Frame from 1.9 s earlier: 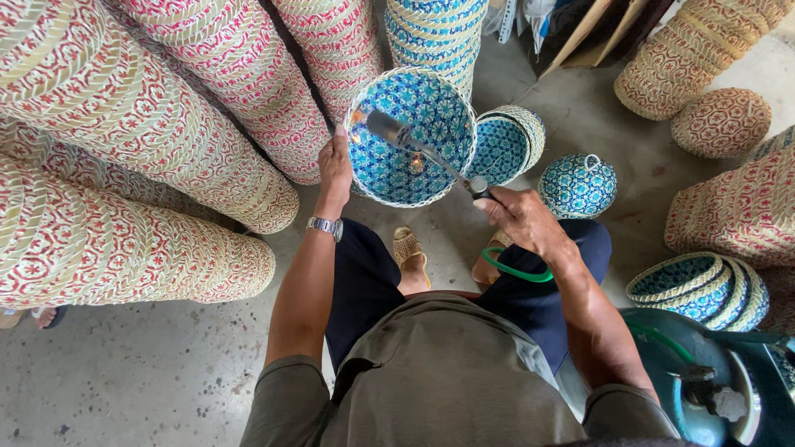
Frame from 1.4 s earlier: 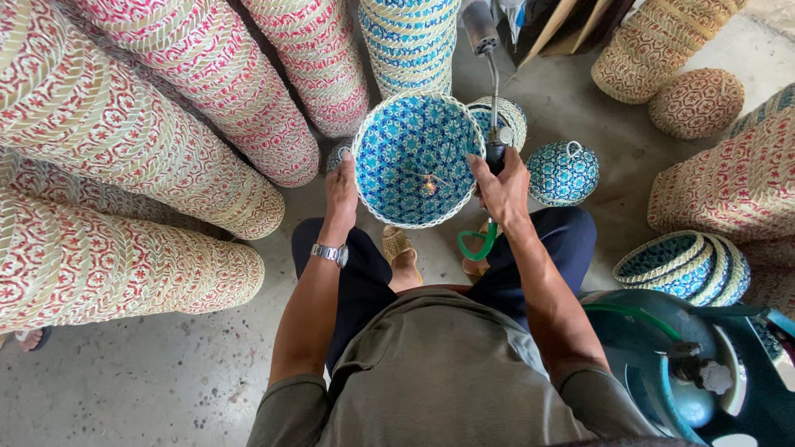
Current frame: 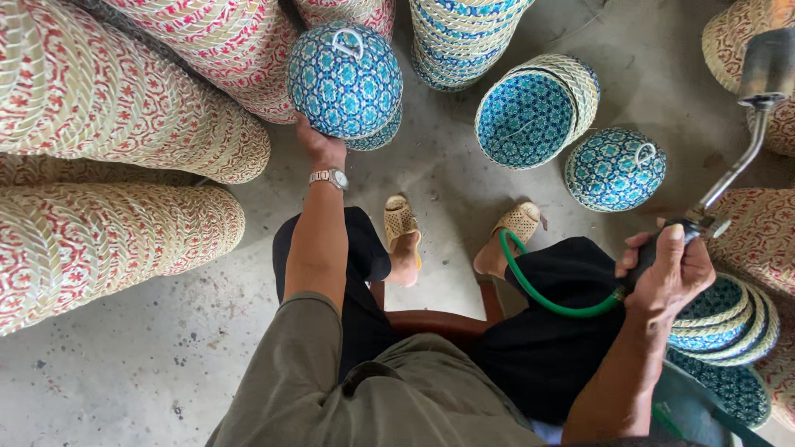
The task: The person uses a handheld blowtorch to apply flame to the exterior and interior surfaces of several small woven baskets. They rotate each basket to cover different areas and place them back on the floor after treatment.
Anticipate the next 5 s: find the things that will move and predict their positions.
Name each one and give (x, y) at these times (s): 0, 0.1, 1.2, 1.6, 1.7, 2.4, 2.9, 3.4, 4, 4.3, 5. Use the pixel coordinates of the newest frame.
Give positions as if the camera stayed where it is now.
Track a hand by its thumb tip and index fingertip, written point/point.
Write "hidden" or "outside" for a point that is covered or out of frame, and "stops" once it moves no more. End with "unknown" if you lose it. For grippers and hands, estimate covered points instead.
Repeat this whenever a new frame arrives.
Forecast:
gas blowtorch with green hose: (708, 202) (705, 198) (698, 185) (696, 185) (698, 183) (532, 219) (511, 261) (489, 279) (531, 255) (497, 271) (492, 262)
blue woven basket with loop handle: (344, 81) (345, 83) (371, 120) stops
blue woven basket with loop handle: (525, 119) (525, 119) (525, 119) (504, 127) (491, 130) (389, 122) (329, 109) (336, 68) (343, 65) (340, 69) (356, 90)
left hand: (294, 111)/(308, 91) (296, 114)/(309, 95) (520, 143)/(515, 122) (518, 174)/(517, 171) (503, 172)/(502, 170) (334, 124)/(340, 137) (222, 140)/(251, 123) (252, 135)/(281, 104) (235, 111)/(264, 89) (259, 104)/(279, 134) (297, 124)/(313, 113)
right hand: (677, 226)/(658, 227) (676, 226)/(656, 227) (658, 220)/(653, 214) (657, 217)/(644, 226) (658, 214)/(643, 226) (547, 254)/(548, 274) (530, 298)/(536, 315) (509, 314)/(516, 332) (541, 301)/(539, 316) (522, 311)/(527, 321) (507, 309)/(517, 314)

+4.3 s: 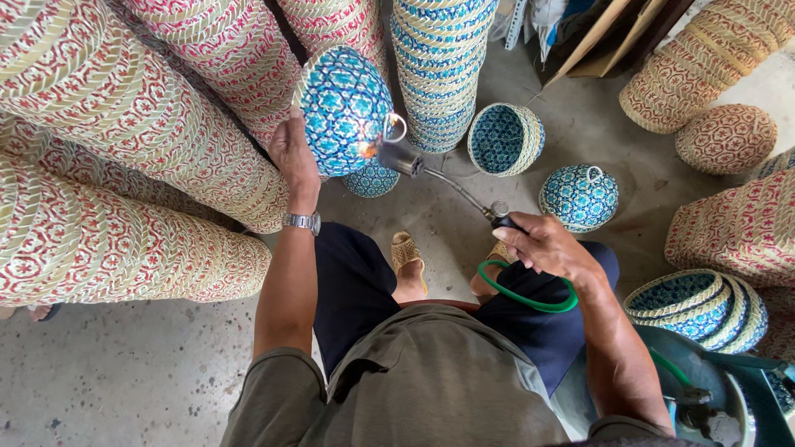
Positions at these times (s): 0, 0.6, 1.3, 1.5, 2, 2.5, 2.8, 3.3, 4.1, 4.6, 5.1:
gas blowtorch with green hose: (478, 205) (472, 193) (483, 172) (489, 164) (453, 143) (502, 124) (493, 127) (443, 189) (451, 193) (445, 185) (466, 215)
blue woven basket with loop handle: (344, 112) (356, 132) (355, 118) (326, 105) (382, 127) (434, 181) (434, 202) (402, 135) (360, 119) (366, 128) (344, 119)
left hand: (295, 114)/(307, 136) (317, 137)/(328, 131) (355, 150)/(358, 142) (349, 165)/(354, 159) (391, 199)/(401, 186) (424, 199)/(398, 158) (382, 180)/(381, 179) (368, 182)/(366, 167) (351, 179)/(324, 161) (362, 188)/(338, 175) (342, 172)/(330, 166)
right hand: (503, 230)/(511, 245) (490, 225)/(501, 235) (506, 201)/(515, 215) (509, 192)/(518, 203) (464, 174)/(479, 175) (488, 168)/(513, 168) (491, 172)/(513, 172) (461, 220)/(474, 215) (466, 227)/(479, 224) (455, 216)/(470, 216) (483, 240)/(496, 243)

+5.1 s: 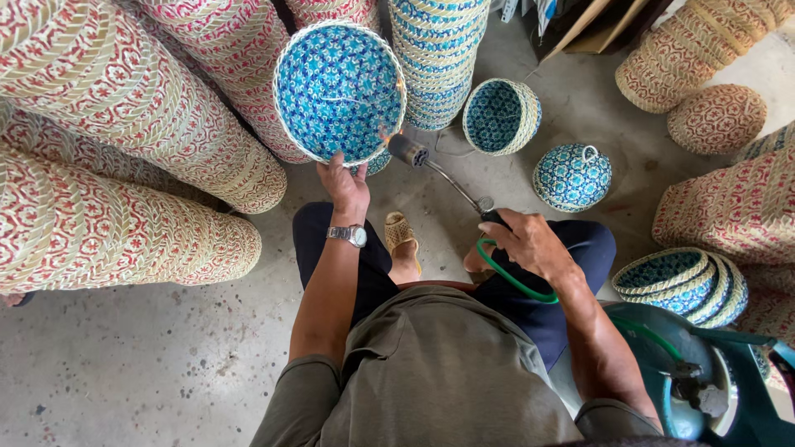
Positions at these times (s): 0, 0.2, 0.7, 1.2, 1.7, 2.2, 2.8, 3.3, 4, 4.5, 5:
gas blowtorch with green hose: (470, 199) (484, 187) (502, 171) (504, 156) (473, 165) (534, 128) (511, 129) (524, 172) (541, 121) (574, 96) (598, 66)
blue woven basket with loop handle: (339, 94) (344, 94) (364, 101) (381, 121) (411, 125) (427, 154) (419, 148) (369, 136) (342, 122) (357, 124) (354, 131)
left hand: (337, 151)/(324, 145) (336, 149)/(322, 142) (328, 142)/(313, 135) (333, 131)/(332, 125) (359, 134)/(361, 131) (367, 130)/(374, 141) (420, 208)/(422, 203) (307, 134)/(319, 128) (302, 130)/(309, 116) (323, 156)/(327, 162) (386, 152)/(371, 129)
right hand: (487, 224)/(499, 227) (494, 219)/(508, 227) (513, 205)/(520, 217) (514, 191)/(521, 205) (489, 201)/(501, 198) (505, 173)/(529, 179) (505, 171)/(512, 179) (538, 204)/(543, 220) (544, 165)/(546, 180) (567, 131)/(561, 137) (579, 98)/(571, 108)

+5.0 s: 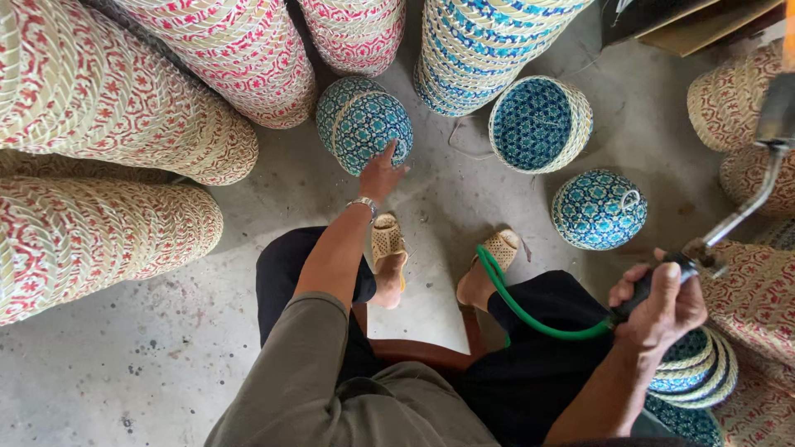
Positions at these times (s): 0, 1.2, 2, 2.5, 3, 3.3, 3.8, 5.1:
gas blowtorch with green hose: (720, 231) (709, 278) (749, 258) (723, 254) (639, 218) (593, 224) (551, 235) (507, 333)
blue woven basket with loop handle: (373, 133) (372, 92) (371, 363) stops
blue woven basket with loop handle: (534, 124) (534, 124) (534, 124) (511, 159) (482, 186) (465, 213) (448, 183) (329, 115)
small stack of nested blue woven baskets: (576, 120) (576, 120) (576, 120) (547, 173) (561, 215) (562, 281) outside outside
left hand: (405, 170)/(393, 138) (363, 118)/(362, 98) (572, 156)/(556, 123) (542, 180)/(530, 182) (529, 225)/(524, 229) (516, 264)/(513, 263) (442, 249)/(446, 241) (214, 160)/(238, 154)
right hand: (675, 265)/(656, 259) (703, 275)/(694, 278) (688, 279)/(684, 270) (678, 274)/(669, 273) (584, 243)/(605, 254) (522, 250)/(567, 259) (518, 255)/(531, 261) (516, 379)/(531, 385)

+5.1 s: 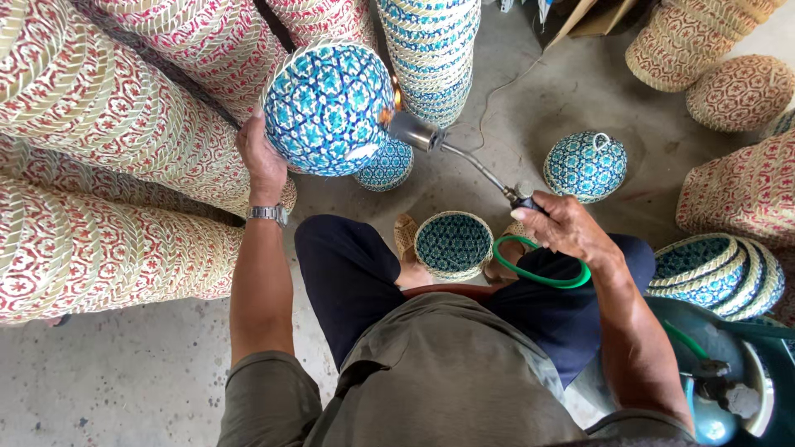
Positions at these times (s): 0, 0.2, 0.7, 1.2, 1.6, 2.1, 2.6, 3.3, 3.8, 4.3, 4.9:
gas blowtorch with green hose: (497, 183) (507, 170) (513, 170) (494, 193) (507, 176) (493, 158) (482, 180) (521, 172) (500, 163) (533, 153) (533, 134)
blue woven basket with loop handle: (328, 109) (334, 124) (334, 128) (329, 88) (344, 92) (379, 118) (363, 109) (361, 89) (376, 99) (367, 104) (346, 92)
left hand: (257, 114)/(271, 113) (261, 115)/(273, 120) (260, 113)/(279, 111) (276, 132)/(297, 114) (279, 123)/(295, 103) (335, 126)/(345, 135) (325, 121)/(330, 107) (311, 104)/(318, 89) (334, 104)/(340, 89) (318, 108)/(325, 98) (361, 143)/(364, 132)
right hand: (516, 213)/(533, 221) (524, 202)/(535, 210) (530, 199)/(545, 209) (512, 220)/(525, 231) (529, 204)/(541, 219) (515, 186)/(530, 196) (507, 208)/(524, 209) (535, 194)/(547, 210) (523, 192)/(531, 200) (552, 188)/(568, 205) (547, 169)/(563, 180)

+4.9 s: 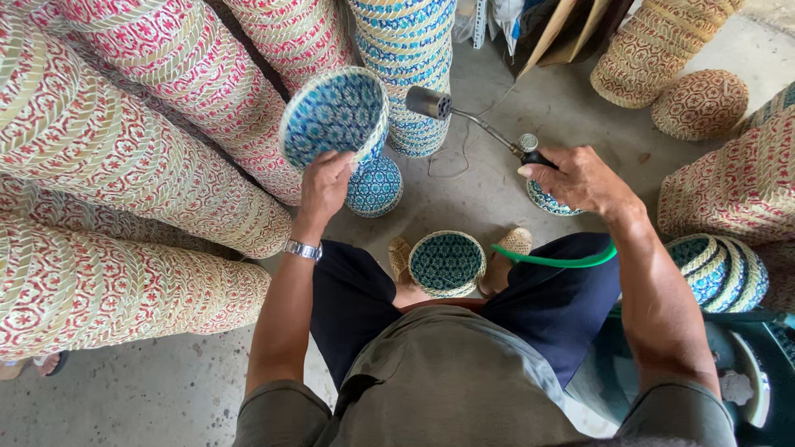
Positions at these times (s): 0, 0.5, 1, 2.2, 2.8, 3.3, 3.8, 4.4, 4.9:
gas blowtorch with green hose: (507, 144) (500, 130) (484, 117) (435, 187) (444, 175) (454, 214) (472, 181) (461, 160) (486, 168)
blue woven basket with loop handle: (334, 120) (351, 121) (382, 136) (385, 131) (357, 124) (327, 122) (357, 132) (387, 136) (395, 143)
left hand: (350, 165)/(353, 155) (364, 189)/(374, 179) (403, 205)/(412, 191) (364, 188)/(357, 173) (360, 186)/(331, 171) (345, 184)/(322, 174) (357, 189)/(335, 178) (357, 178)/(344, 164) (353, 173)/(355, 166)
right hand: (523, 175)/(540, 185) (511, 158)/(528, 162) (469, 163)/(495, 160) (454, 217)/(466, 209) (453, 210)/(467, 203) (471, 238)/(486, 235) (488, 213)/(499, 213) (476, 197)/(490, 196) (496, 207)/(507, 212)

